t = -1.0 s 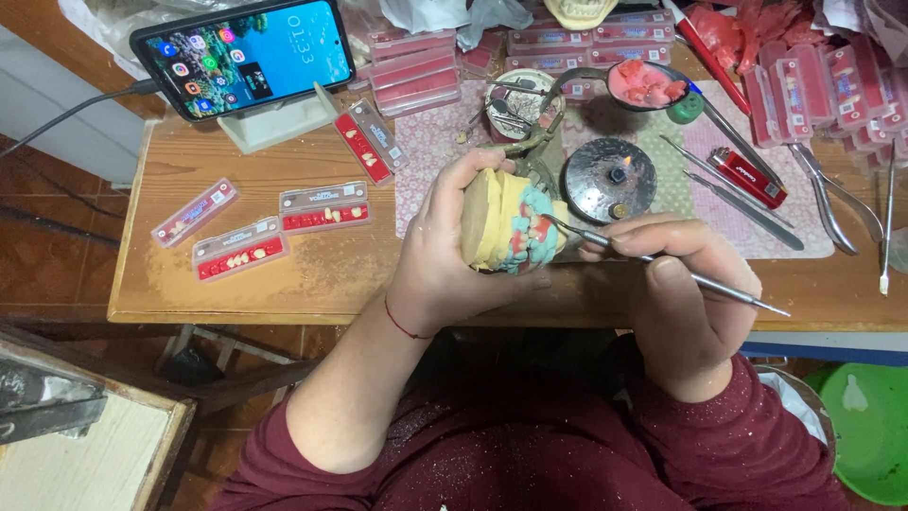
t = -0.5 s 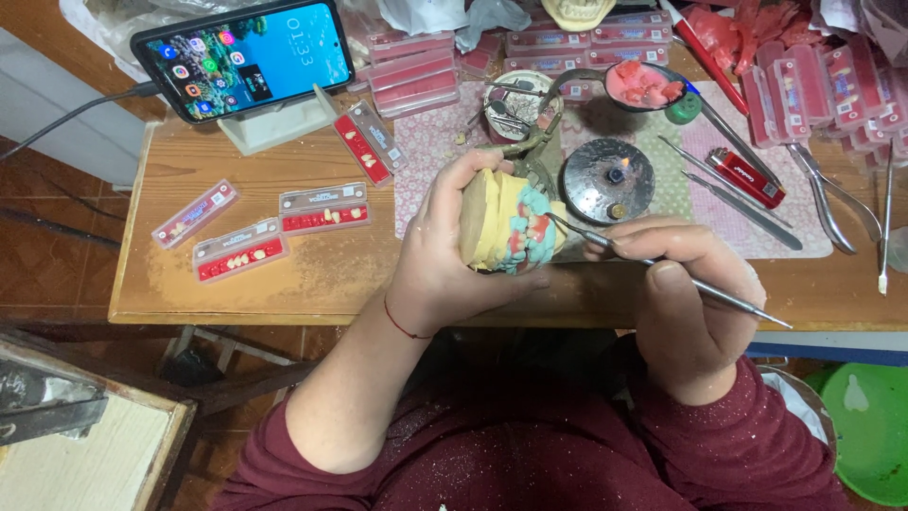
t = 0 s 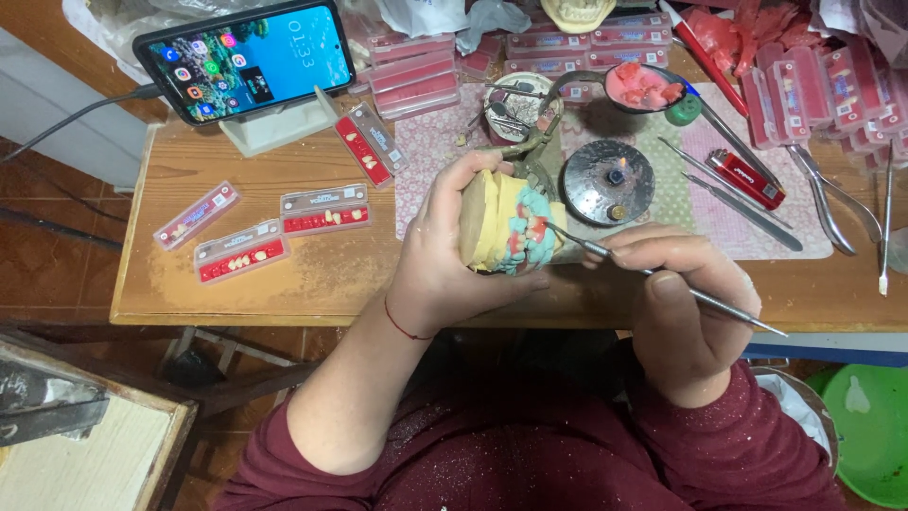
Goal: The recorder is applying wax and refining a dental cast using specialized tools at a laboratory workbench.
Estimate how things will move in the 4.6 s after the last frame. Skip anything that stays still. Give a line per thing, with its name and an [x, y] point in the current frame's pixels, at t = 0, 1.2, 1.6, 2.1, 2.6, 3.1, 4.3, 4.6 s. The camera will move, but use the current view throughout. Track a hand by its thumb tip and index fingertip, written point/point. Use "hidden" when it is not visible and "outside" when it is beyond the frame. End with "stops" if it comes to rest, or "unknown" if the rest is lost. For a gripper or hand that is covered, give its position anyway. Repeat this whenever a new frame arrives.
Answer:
pointed metal wax carver: [664, 278] [663, 300] [661, 296] [658, 299] [689, 271] [737, 148] [690, 220] [690, 220]
right hand: [661, 276]/[625, 267] [653, 290]/[624, 285] [656, 290]/[622, 278] [656, 291]/[621, 279] [683, 262]/[644, 238] [741, 131]/[707, 131] [773, 187]/[773, 181] [779, 186]/[777, 178]

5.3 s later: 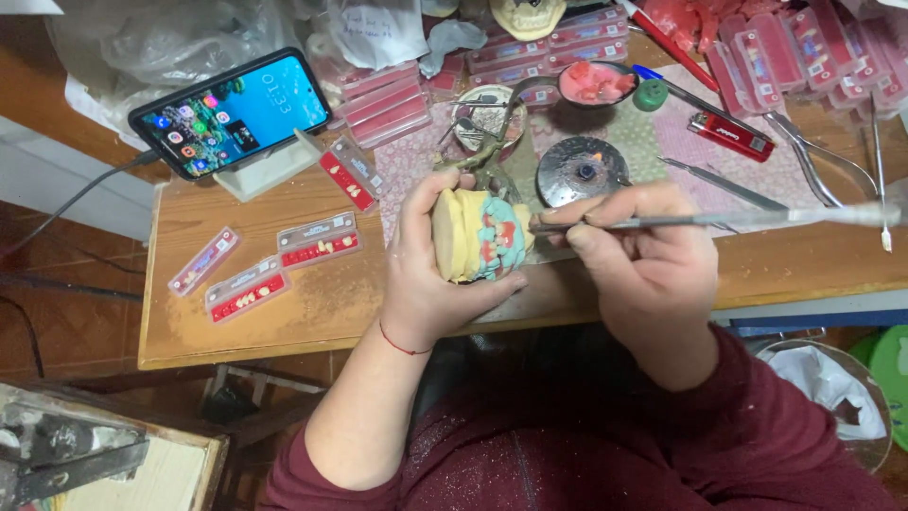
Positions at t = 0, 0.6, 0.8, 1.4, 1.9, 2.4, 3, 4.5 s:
dental cast on metal articulator: [481, 233] [481, 232] [481, 234] [480, 233] [478, 231] [474, 225] [471, 225] [453, 223]
metal wax spatula with flat tip: [717, 219] [659, 279] [658, 279] [653, 290] [629, 267] [785, 130] [704, 12] [701, 139]
left hand: [522, 275]/[452, 175] [527, 276]/[449, 175] [526, 275]/[450, 176] [525, 275]/[451, 178] [524, 274]/[447, 174] [519, 268]/[440, 167] [515, 269]/[440, 169] [500, 271]/[410, 165]
right hand: [580, 232]/[600, 215] [552, 244]/[574, 243] [550, 242]/[570, 242] [548, 249]/[572, 246] [552, 244]/[574, 243] [676, 109]/[704, 111] [656, 48]/[673, 41] [721, 161]/[744, 150]

